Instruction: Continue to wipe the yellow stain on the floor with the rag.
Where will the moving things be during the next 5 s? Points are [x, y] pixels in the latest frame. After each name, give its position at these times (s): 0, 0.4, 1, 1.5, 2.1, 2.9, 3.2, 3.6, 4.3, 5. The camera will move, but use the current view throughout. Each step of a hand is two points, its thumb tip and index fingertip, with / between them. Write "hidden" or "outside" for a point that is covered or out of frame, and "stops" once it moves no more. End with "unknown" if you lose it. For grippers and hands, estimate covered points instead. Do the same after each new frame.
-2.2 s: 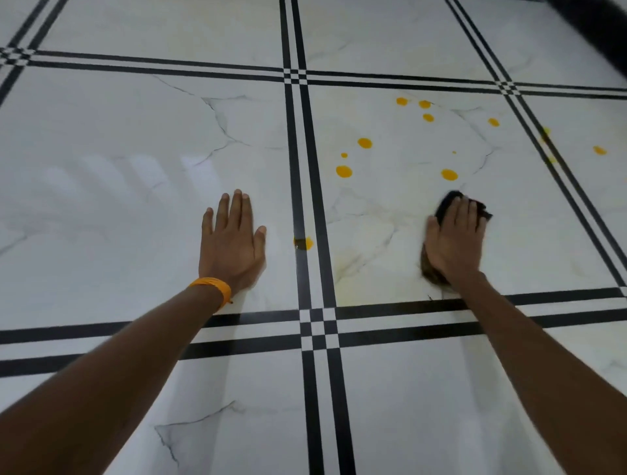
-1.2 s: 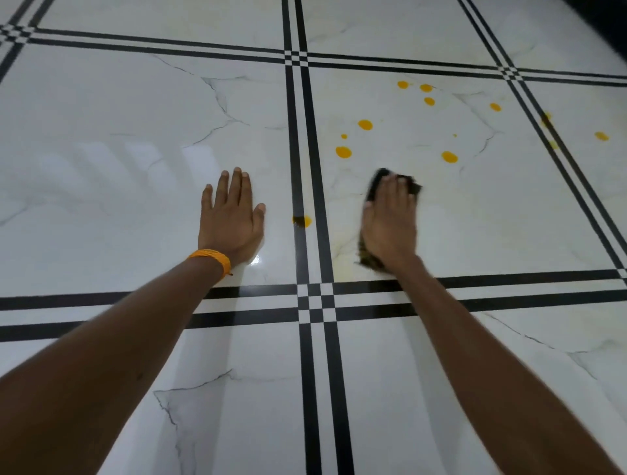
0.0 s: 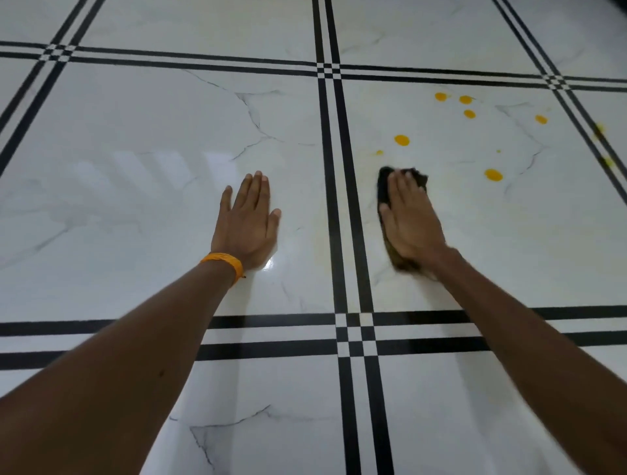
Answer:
dark and yellow plaid rag: [402, 214] [403, 276] [420, 226] [446, 196] [377, 192] [460, 163] [507, 206] [540, 202] [472, 160] [589, 164]
left hand: [274, 212]/[262, 180] [271, 210]/[262, 179] [268, 217]/[258, 195] [317, 178]/[308, 152] [313, 177]/[305, 152] [311, 172]/[303, 148] [321, 170]/[306, 157] [423, 144]/[399, 119] [416, 143]/[399, 117] [417, 149]/[402, 121]
right hand: [386, 204]/[398, 175] [384, 268]/[388, 231] [405, 209]/[423, 188] [429, 180]/[450, 165] [363, 189]/[370, 161] [446, 146]/[462, 137] [493, 190]/[505, 172] [523, 185]/[534, 166] [463, 150]/[466, 130] [577, 141]/[590, 142]

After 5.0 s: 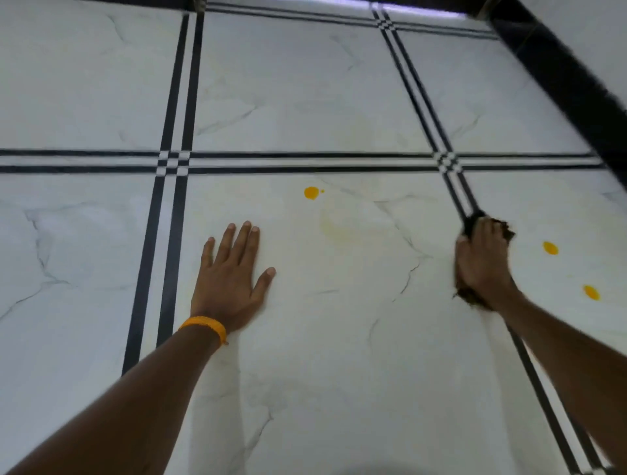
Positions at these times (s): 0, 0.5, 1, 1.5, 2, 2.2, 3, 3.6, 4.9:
dark and yellow plaid rag: [482, 259] [421, 237] [354, 197] [316, 216] [325, 218] [358, 171] [498, 336] [496, 263] [464, 204]
left hand: [271, 265]/[255, 226] [269, 225]/[254, 199] [271, 211]/[255, 180] [274, 211]/[258, 179] [270, 211]/[255, 179] [268, 210]/[252, 178] [331, 258]/[320, 222] [414, 253]/[402, 216] [414, 250]/[404, 214]
right hand: [467, 235]/[485, 228] [404, 219]/[422, 201] [341, 184]/[354, 165] [302, 207]/[304, 180] [308, 209]/[313, 181] [341, 156]/[360, 138] [483, 314]/[502, 291] [491, 242]/[509, 233] [454, 184]/[475, 170]

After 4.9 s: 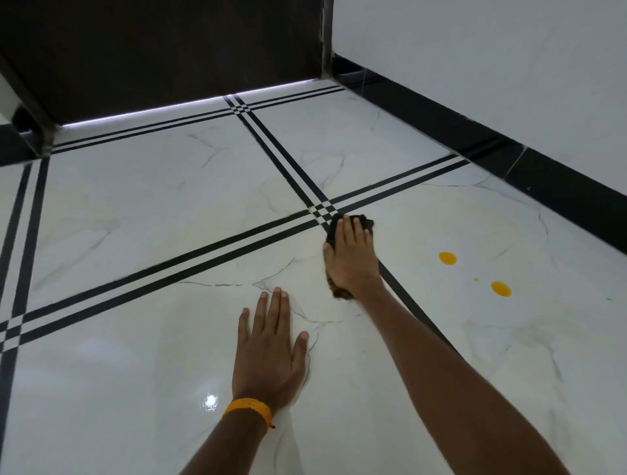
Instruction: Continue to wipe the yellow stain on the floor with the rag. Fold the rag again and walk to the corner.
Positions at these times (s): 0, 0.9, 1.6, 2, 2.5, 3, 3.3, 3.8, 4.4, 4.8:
dark and yellow plaid rag: [348, 253] [484, 379] [519, 282] [499, 300] [516, 314] [502, 333] [389, 400] [394, 427] [305, 442] outside
left hand: [303, 332]/[283, 293] [303, 330]/[283, 298] [387, 323]/[364, 285] [384, 317]/[362, 281] [380, 314]/[358, 279] [378, 327]/[363, 285] [349, 357]/[349, 334] [344, 396]/[341, 381] [269, 355]/[271, 352] [294, 428]/[287, 411]
right hand: [327, 239]/[344, 218] [466, 372]/[467, 330] [503, 266]/[525, 254] [479, 287]/[482, 262] [500, 297]/[509, 272] [483, 316]/[500, 291] [373, 395]/[369, 351] [367, 399]/[378, 360] [321, 415]/[323, 333] outside/[207, 412]

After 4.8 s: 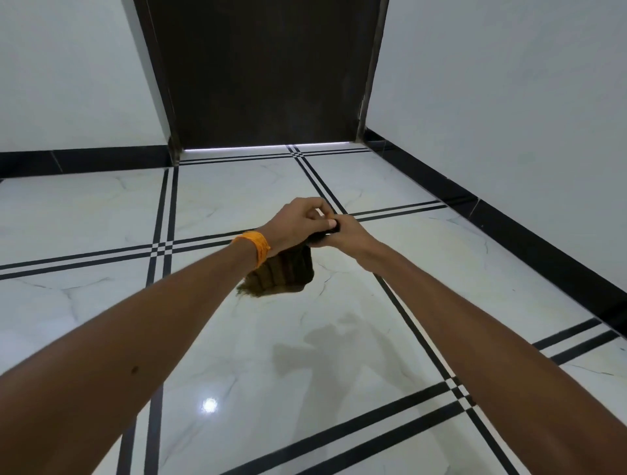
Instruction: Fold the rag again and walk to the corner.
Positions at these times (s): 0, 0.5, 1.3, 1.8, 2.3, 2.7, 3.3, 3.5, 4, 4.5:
dark and yellow plaid rag: [284, 266] [320, 251] [292, 257] [316, 230] [322, 240] [297, 242] [301, 243] [302, 250] [299, 233] [297, 248]
left hand: [334, 218]/[331, 220] [291, 235]/[287, 235] [254, 159]/[269, 190] [257, 201]/[315, 233] [306, 219]/[286, 204] [278, 209]/[281, 201] [275, 227]/[276, 210] [271, 233]/[272, 217] [273, 196]/[276, 205] [289, 223]/[286, 229]
right hand: [310, 246]/[307, 228] [327, 196]/[338, 207] [314, 221]/[293, 220] [329, 192]/[307, 194] [327, 198]/[312, 204] [332, 231]/[337, 225] [347, 225]/[346, 215] [344, 233]/[348, 218] [347, 218]/[353, 220] [331, 228]/[312, 230]

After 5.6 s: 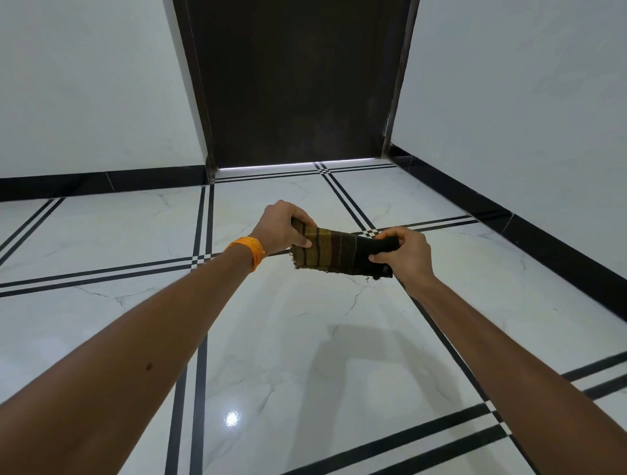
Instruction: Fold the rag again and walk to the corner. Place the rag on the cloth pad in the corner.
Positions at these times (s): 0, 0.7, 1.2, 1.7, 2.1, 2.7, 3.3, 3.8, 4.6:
dark and yellow plaid rag: [341, 253] [340, 244] [362, 187] outside hidden hidden hidden hidden hidden
left hand: [309, 240]/[311, 227] [317, 219]/[318, 225] [373, 178]/[369, 191] outside unknown
right hand: [370, 262]/[376, 242] [368, 242]/[365, 231] [385, 157]/[378, 154] outside unknown

